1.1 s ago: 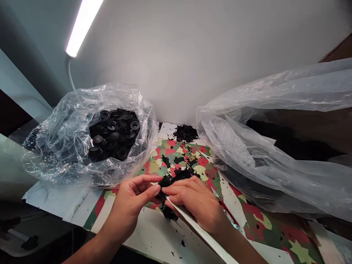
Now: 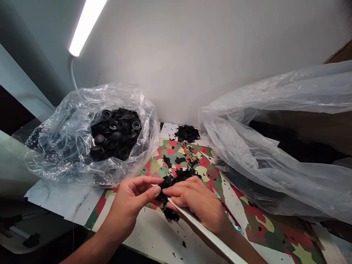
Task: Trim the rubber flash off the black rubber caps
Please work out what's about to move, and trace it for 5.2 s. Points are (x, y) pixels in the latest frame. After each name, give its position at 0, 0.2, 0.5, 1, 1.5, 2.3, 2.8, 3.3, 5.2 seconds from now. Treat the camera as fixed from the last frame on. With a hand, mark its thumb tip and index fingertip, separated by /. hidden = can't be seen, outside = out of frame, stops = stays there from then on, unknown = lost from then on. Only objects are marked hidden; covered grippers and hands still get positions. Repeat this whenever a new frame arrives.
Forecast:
long white flat stick tool: (205, 231) (206, 232) (195, 240) (239, 216) (230, 185) (224, 188) (223, 188) (227, 190) (212, 176)
round black rubber cap: (163, 191) (163, 191) (163, 192) (165, 195) (87, 126) hidden hidden hidden hidden
round black rubber cap: hidden hidden hidden hidden hidden hidden (116, 137) (142, 175) hidden
left hand: (162, 186)/(162, 182) (163, 186)/(163, 182) (163, 186)/(163, 182) (163, 189)/(164, 185) (95, 125)/(94, 118) (109, 125)/(117, 119) (116, 141)/(128, 133) (147, 192)/(157, 168) (105, 151)/(115, 150)
right hand: (171, 202)/(167, 203) (170, 202)/(168, 203) (171, 202)/(167, 211) (192, 182)/(194, 189) (191, 168)/(195, 180) (188, 172)/(192, 184) (188, 173)/(190, 183) (188, 173)/(191, 184) (194, 165)/(203, 175)

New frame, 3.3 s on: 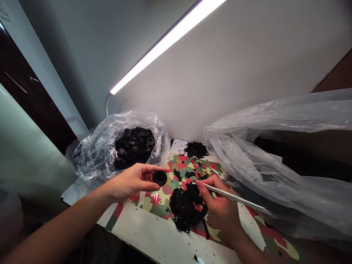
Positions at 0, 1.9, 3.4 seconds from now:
long white flat stick tool: (234, 197) (223, 189) (239, 190)
left hand: (163, 190)/(171, 175) (128, 160)/(135, 160) (132, 167)/(135, 166)
right hand: (198, 180)/(201, 192) (205, 177)/(215, 188) (205, 172)/(211, 185)

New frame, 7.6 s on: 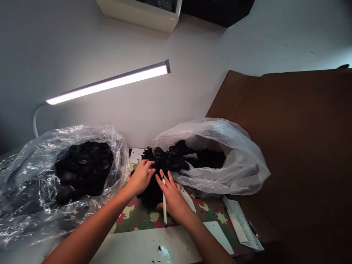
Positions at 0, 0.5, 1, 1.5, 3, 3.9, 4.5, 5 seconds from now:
long white flat stick tool: (164, 202) (200, 201) (205, 150) (204, 149) (174, 196) (185, 213) (178, 224) (183, 198)
translucent white plastic bag: (212, 156) (212, 156) (213, 154) (219, 156) stops
bunch of untrimmed black rubber caps: (153, 187) (168, 187) (157, 181) (154, 184) (147, 169) stops
left hand: (152, 168)/(155, 163) (181, 153)/(178, 141) (156, 160)/(164, 159) (139, 171)/(148, 162) (148, 181)/(148, 179) (159, 202)/(157, 192) (158, 203)/(155, 198) (158, 198)/(155, 189)
right hand: (161, 202)/(152, 173) (191, 183)/(185, 176) (200, 142)/(202, 139) (212, 140)/(207, 143) (165, 177)/(157, 179) (166, 198)/(165, 197) (163, 203)/(160, 207) (177, 186)/(175, 190)

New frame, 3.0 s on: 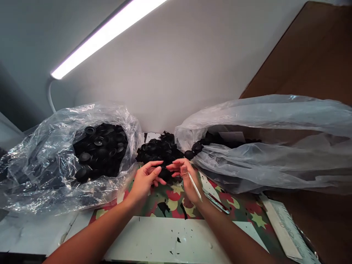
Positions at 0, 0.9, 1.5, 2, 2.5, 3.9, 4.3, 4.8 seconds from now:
long white flat stick tool: (194, 186) (209, 208) (199, 219) (204, 187) (210, 199) (178, 220) (183, 212) (171, 198)
round black rubber cap: hidden hidden hidden hidden (175, 179) (169, 183) (160, 173) (165, 178)
left hand: (163, 166)/(163, 164) (175, 190)/(173, 179) (174, 191)/(170, 184) (175, 186)/(171, 176) (174, 182)/(168, 180) (166, 177)/(167, 178) (161, 170)/(158, 163) (162, 182)/(169, 169)
right hand: (184, 163)/(173, 165) (184, 187)/(183, 186) (181, 192)/(176, 196) (196, 173)/(194, 178) (183, 184)/(186, 190) (172, 185)/(175, 196) (173, 191)/(183, 194) (170, 180)/(172, 179)

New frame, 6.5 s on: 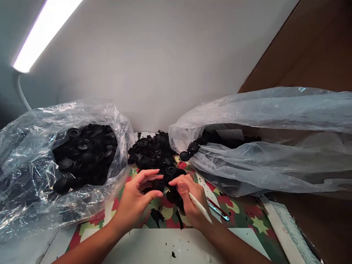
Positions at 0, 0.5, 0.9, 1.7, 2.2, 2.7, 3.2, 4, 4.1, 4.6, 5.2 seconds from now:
long white flat stick tool: (199, 206) (169, 220) (172, 221) (188, 211) (187, 196) (180, 235) (176, 207) (205, 222) (205, 225) (195, 227) (212, 190)
round black rubber cap: (157, 186) (159, 194) (158, 195) (148, 189) (158, 191) (160, 192) (152, 179) (162, 184) (163, 185) (163, 188) (152, 177)
left hand: (163, 191)/(160, 172) (157, 199)/(167, 178) (162, 200)/(166, 175) (153, 189)/(151, 167) (160, 194)/(162, 179) (163, 189)/(161, 187) (157, 184)/(153, 177) (166, 190)/(157, 182) (167, 192)/(158, 184) (167, 193)/(158, 190) (153, 181)/(148, 175)
right hand: (180, 181)/(168, 188) (161, 200)/(169, 199) (163, 194)/(172, 206) (183, 181)/(188, 200) (169, 185)/(165, 184) (171, 196)/(170, 205) (166, 190)/(166, 202) (174, 198)/(176, 201) (173, 200)/(174, 202) (171, 200)/(169, 203) (185, 174)/(182, 180)

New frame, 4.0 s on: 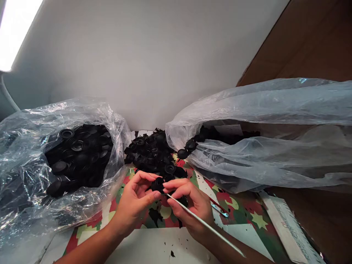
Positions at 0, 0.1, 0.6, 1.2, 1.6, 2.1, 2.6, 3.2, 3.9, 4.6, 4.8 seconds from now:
long white flat stick tool: (202, 223) (202, 227) (192, 229) (210, 189) (205, 208) (204, 212) (194, 229) (195, 228) (221, 222) (202, 249) (192, 248)
round black rubber cap: (158, 186) (159, 186) (159, 189) (147, 179) (151, 182) (154, 180) (157, 184) (158, 185) (158, 192) (157, 194) (156, 195)
red-handled thread snips: (217, 208) (217, 208) (217, 208) (217, 208) (217, 208) (217, 208) (217, 208) (217, 208) (210, 200) (179, 207) (174, 208)
left hand: (162, 191)/(153, 183) (163, 193)/(154, 185) (163, 194)/(154, 191) (147, 183)/(143, 176) (151, 184)/(147, 177) (151, 182)/(153, 170) (161, 190)/(158, 174) (161, 191)/(159, 177) (159, 203)/(160, 181) (157, 200)/(160, 183) (157, 201)/(162, 183)
right hand: (170, 200)/(172, 202) (169, 201)/(170, 203) (167, 201)/(165, 206) (182, 173)/(179, 180) (175, 185)/(176, 191) (175, 188)/(174, 192) (168, 199)/(163, 204) (171, 193)/(165, 199) (209, 203)/(207, 198) (177, 218)/(168, 198) (169, 212)/(158, 197)

